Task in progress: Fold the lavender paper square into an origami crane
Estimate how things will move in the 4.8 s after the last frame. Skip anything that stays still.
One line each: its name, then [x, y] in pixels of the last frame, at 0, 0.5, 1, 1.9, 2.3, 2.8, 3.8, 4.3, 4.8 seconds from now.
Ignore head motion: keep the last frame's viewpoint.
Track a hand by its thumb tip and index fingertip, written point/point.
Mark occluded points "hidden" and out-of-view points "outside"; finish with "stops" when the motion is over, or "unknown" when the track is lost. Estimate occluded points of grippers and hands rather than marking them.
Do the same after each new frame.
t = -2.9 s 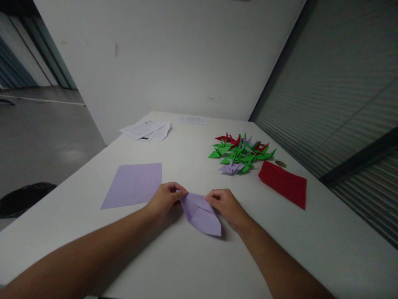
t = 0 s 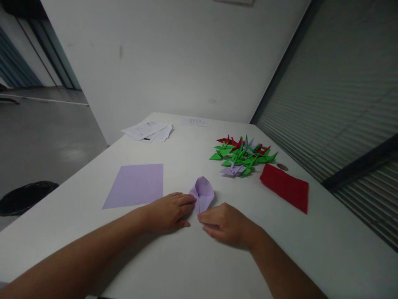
left hand: [190, 228]/[198, 208] [191, 229]/[196, 210] [192, 230]/[195, 211] [190, 233]/[198, 217] [190, 234]/[201, 217] [189, 239]/[202, 222] [186, 241]/[201, 223] [185, 242]/[200, 224] unknown
right hand: [206, 228]/[203, 228] [207, 236]/[198, 228] unknown

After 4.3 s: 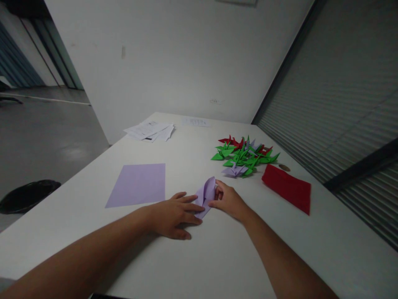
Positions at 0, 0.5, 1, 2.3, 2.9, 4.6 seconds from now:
right hand: [208, 204]/[209, 186] [208, 202]/[210, 189] [207, 201]/[207, 185] [211, 202]/[210, 196] [214, 203]/[212, 197] [209, 198]/[212, 199]

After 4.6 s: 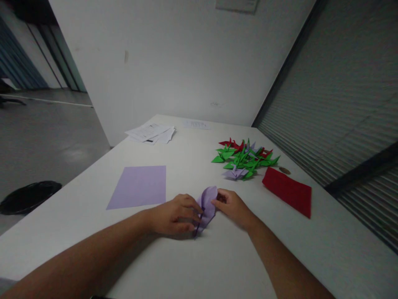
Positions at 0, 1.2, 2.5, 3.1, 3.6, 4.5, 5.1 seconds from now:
partly folded lavender origami paper: [206, 208] [196, 225] [189, 226] [193, 227] [204, 225] stops
left hand: [194, 231]/[203, 226] [197, 203]/[192, 194] [200, 198]/[195, 202] [196, 199]/[193, 190] [198, 200]/[197, 200] [196, 196]/[193, 194] [195, 195]/[193, 194]
right hand: [209, 201]/[212, 202] [201, 198]/[198, 205] [201, 197]/[202, 204] [201, 204]/[198, 204] [205, 201]/[200, 204] [198, 204]/[195, 204] [199, 204]/[196, 204]

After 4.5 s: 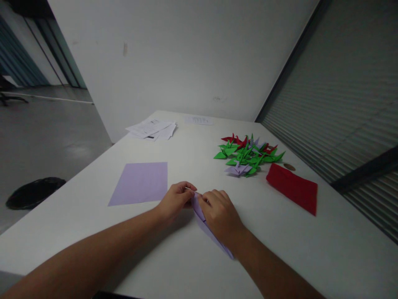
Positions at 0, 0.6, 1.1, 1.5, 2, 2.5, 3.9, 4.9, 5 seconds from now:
partly folded lavender origami paper: [204, 223] [203, 223] [202, 225] [201, 228] [204, 219] [204, 219] [203, 223] [201, 213] [201, 213]
left hand: [198, 193]/[195, 191] [197, 192]/[195, 191] [197, 191]/[193, 192] [199, 194]/[193, 192] [197, 189]/[192, 190] [198, 190]/[192, 190] [200, 201]/[195, 195] [193, 193]/[188, 190] [193, 193]/[187, 190]
right hand: [200, 201]/[197, 201] [201, 201]/[198, 201] [200, 202]/[199, 204] [199, 206]/[196, 202] [205, 194]/[205, 206] [199, 199]/[206, 212] [200, 202]/[204, 211] [204, 201]/[204, 204] [205, 201]/[204, 204]

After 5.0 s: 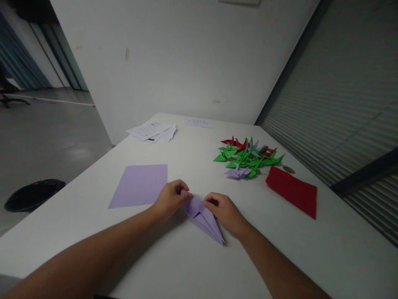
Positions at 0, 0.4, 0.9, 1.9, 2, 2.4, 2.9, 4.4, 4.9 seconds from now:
partly folded lavender origami paper: [201, 215] [202, 217] [201, 216] [198, 225] [196, 228] [197, 230] [195, 235] [200, 201] [200, 207]
left hand: [193, 195]/[187, 192] [193, 195]/[187, 194] [193, 193]/[187, 193] [191, 217]/[195, 208] [193, 222]/[199, 211] [198, 219]/[196, 209] [202, 222]/[197, 213] [199, 206]/[197, 190] [203, 202]/[196, 195]
right hand: [205, 204]/[204, 206] [205, 204]/[204, 202] [201, 207]/[203, 200] [203, 216]/[200, 214] [202, 218]/[198, 215] [201, 219]/[200, 220] [200, 222]/[201, 224] [203, 204]/[201, 195] [201, 205]/[202, 199]

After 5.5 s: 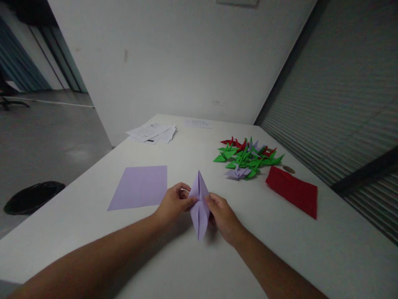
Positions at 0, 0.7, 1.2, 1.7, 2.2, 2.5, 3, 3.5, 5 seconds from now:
partly folded lavender origami paper: [200, 205] [195, 194] [200, 195] [201, 193] [205, 193] [204, 192] [204, 196] [204, 199] [204, 196]
left hand: [200, 197]/[190, 193] [198, 198]/[196, 191] [195, 198]/[193, 192] [193, 194]/[189, 181] [190, 193]/[188, 192] [190, 192]/[188, 191] [186, 200]/[193, 199] [188, 199]/[192, 198] [190, 198]/[188, 194]
right hand: [204, 195]/[202, 206] [204, 202]/[205, 193] [218, 195]/[211, 189] [223, 193]/[216, 186] [228, 191]/[221, 186] [228, 192]/[221, 186] [225, 185]/[215, 196] [216, 194]/[218, 203] [223, 190]/[226, 197]

